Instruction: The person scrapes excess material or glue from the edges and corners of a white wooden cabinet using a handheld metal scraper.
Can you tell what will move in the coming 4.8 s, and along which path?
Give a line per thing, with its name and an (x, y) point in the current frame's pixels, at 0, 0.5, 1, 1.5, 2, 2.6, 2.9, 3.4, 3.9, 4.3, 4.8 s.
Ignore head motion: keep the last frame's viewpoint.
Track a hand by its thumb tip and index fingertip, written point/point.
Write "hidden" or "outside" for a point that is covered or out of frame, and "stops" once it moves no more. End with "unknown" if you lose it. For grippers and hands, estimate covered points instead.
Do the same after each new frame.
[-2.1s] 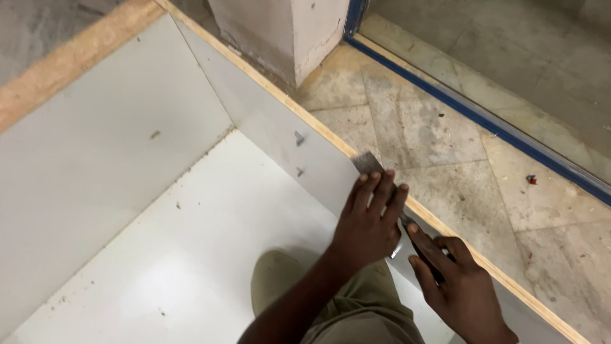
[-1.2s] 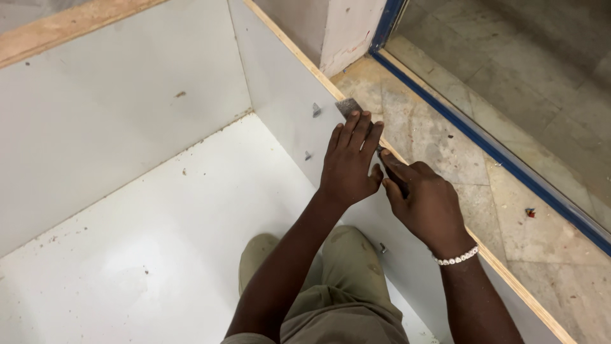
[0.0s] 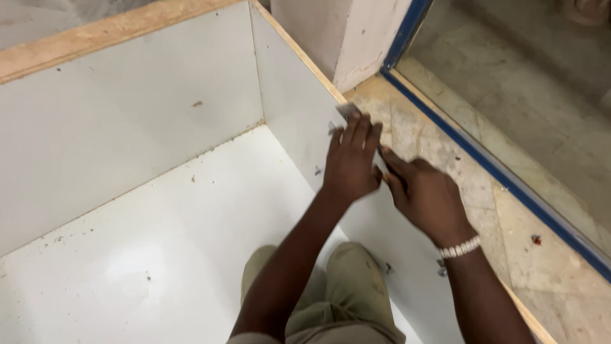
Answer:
metal scraper with dark handle: (377, 149) (385, 147) (391, 153) (387, 156) (380, 156) (361, 136) (360, 129) (365, 133) (352, 141) (356, 127) (349, 99)
left hand: (373, 170)/(378, 124) (374, 173)/(384, 123) (391, 181)/(394, 133) (391, 188)/(389, 141) (378, 188)/(378, 143) (366, 153)/(361, 114) (364, 156)/(358, 111) (370, 162)/(364, 113) (365, 165)/(353, 118) (364, 155)/(355, 106) (358, 127)/(349, 81)
right hand: (385, 174)/(383, 148) (390, 179)/(389, 150) (396, 183)/(397, 157) (395, 188)/(394, 158) (384, 187)/(383, 157) (365, 162)/(364, 134) (364, 159)/(361, 131) (373, 165)/(371, 137) (361, 170)/(357, 144) (359, 154)/(356, 127) (356, 138)/(352, 110)

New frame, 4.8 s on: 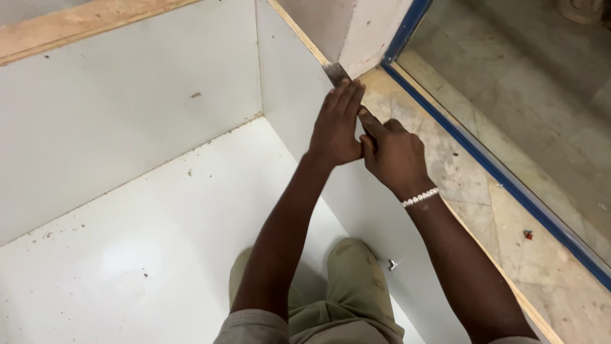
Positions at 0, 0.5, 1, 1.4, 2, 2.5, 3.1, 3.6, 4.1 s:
metal scraper with dark handle: (359, 106) (356, 110) (354, 117) (348, 94) (338, 54) (324, 45) (315, 42) (315, 38) (310, 35)
left hand: (367, 134)/(359, 87) (361, 135)/(357, 89) (360, 145)/(355, 99) (359, 136)/(349, 79) (364, 99)/(337, 40) (345, 95)/(322, 35) (341, 94)/(317, 29) (335, 94)/(317, 29) (333, 90)/(311, 28)
right hand: (367, 148)/(363, 119) (363, 141)/(359, 110) (360, 150)/(354, 118) (357, 123)/(351, 94) (354, 85)/(346, 60) (340, 72)/(330, 41) (331, 68)/(320, 38) (328, 61)/(319, 32) (329, 65)/(316, 34)

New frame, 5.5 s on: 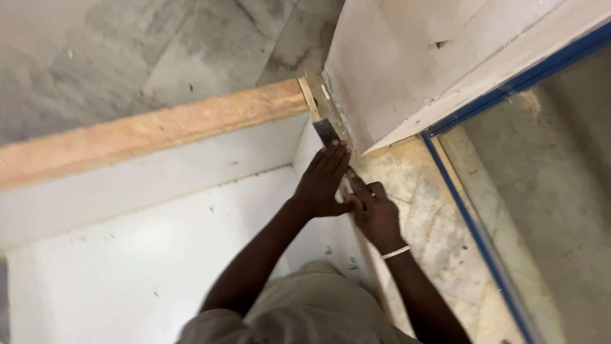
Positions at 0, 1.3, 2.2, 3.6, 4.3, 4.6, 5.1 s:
metal scraper with dark handle: (345, 163) (345, 152) (345, 157) (328, 129) (323, 146) (320, 138) (318, 139)
left hand: (354, 203)/(346, 150) (345, 191)/(350, 140) (347, 198)/(347, 144) (337, 170)/(327, 119) (332, 182)/(324, 133) (331, 176)/(321, 129) (327, 172)/(316, 125)
right hand: (353, 201)/(352, 177) (347, 186)/(347, 159) (347, 188)/(346, 159) (334, 159)/(330, 132) (332, 180)/(327, 151) (327, 174)/(323, 145) (325, 170)/(320, 142)

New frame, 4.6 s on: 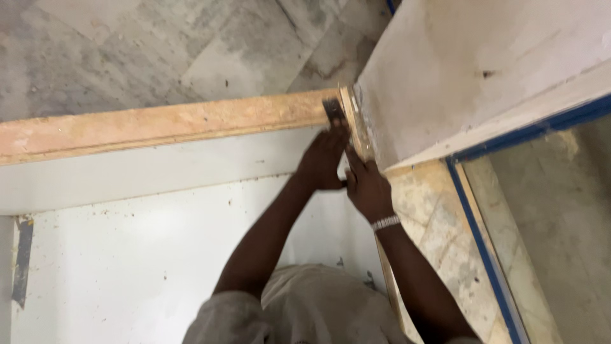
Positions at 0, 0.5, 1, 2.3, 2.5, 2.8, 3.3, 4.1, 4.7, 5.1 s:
metal scraper with dark handle: (346, 140) (343, 141) (345, 153) (346, 153) (329, 146) (328, 147) (334, 154) (315, 154) (325, 155) (334, 151)
left hand: (349, 180)/(348, 132) (346, 175)/(344, 126) (346, 188)/(345, 137) (343, 191)/(345, 144) (330, 184)/(330, 139) (332, 182)/(327, 137) (339, 187)/(330, 141) (299, 166)/(315, 142) (313, 158)/(321, 149) (327, 156)/(335, 146)
right hand: (347, 176)/(347, 148) (345, 172)/(345, 144) (347, 188)/(348, 160) (352, 182)/(351, 158) (339, 174)/(334, 151) (336, 177)/(332, 152) (344, 186)/(343, 159) (327, 186)/(328, 161) (345, 187)/(337, 164) (350, 178)/(348, 158)

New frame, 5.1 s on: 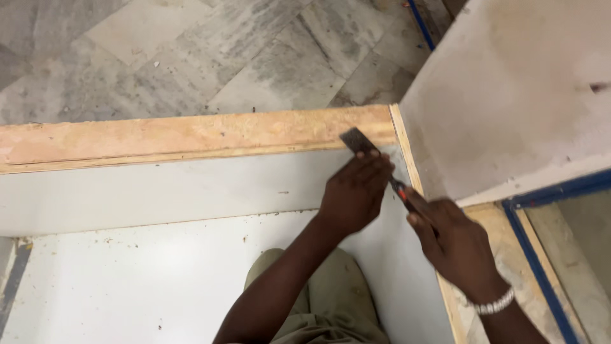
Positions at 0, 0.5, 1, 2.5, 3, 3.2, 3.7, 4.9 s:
metal scraper with dark handle: (390, 178) (396, 178) (385, 171) (392, 172) (389, 168) (388, 167) (380, 153) (388, 170)
left hand: (378, 185)/(391, 172) (390, 176)/(395, 167) (377, 172)/(383, 163) (380, 172)/(384, 169) (372, 167)/(385, 156) (376, 169)/(387, 161) (366, 150)/(376, 140) (373, 171)/(384, 165)
right hand: (413, 218)/(410, 189) (414, 221)/(414, 191) (406, 218)/(406, 187) (410, 208)/(405, 178) (406, 209)/(403, 182) (410, 207)/(404, 179) (403, 195)/(396, 153) (398, 212)/(401, 186)

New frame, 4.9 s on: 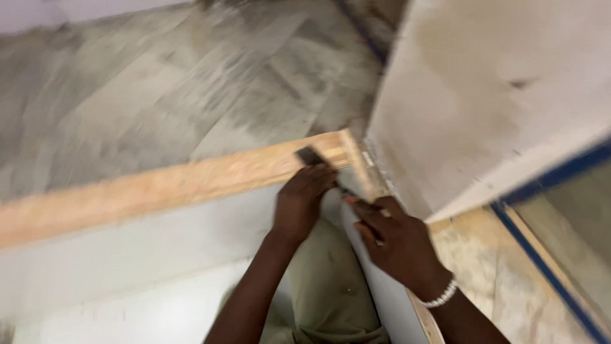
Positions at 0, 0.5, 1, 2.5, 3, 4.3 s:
metal scraper with dark handle: (339, 186) (349, 184) (347, 177) (349, 183) (337, 173) (347, 169)
left hand: (330, 191)/(338, 182) (338, 187)/(345, 175) (330, 176)/(342, 165) (337, 179)/(344, 170) (324, 173)/(333, 165) (333, 175)/(343, 163)
right hand: (358, 226)/(351, 199) (375, 223)/(368, 196) (369, 208)/(362, 186) (375, 214)/(362, 190) (366, 205)/(353, 180) (372, 204)/(359, 177)

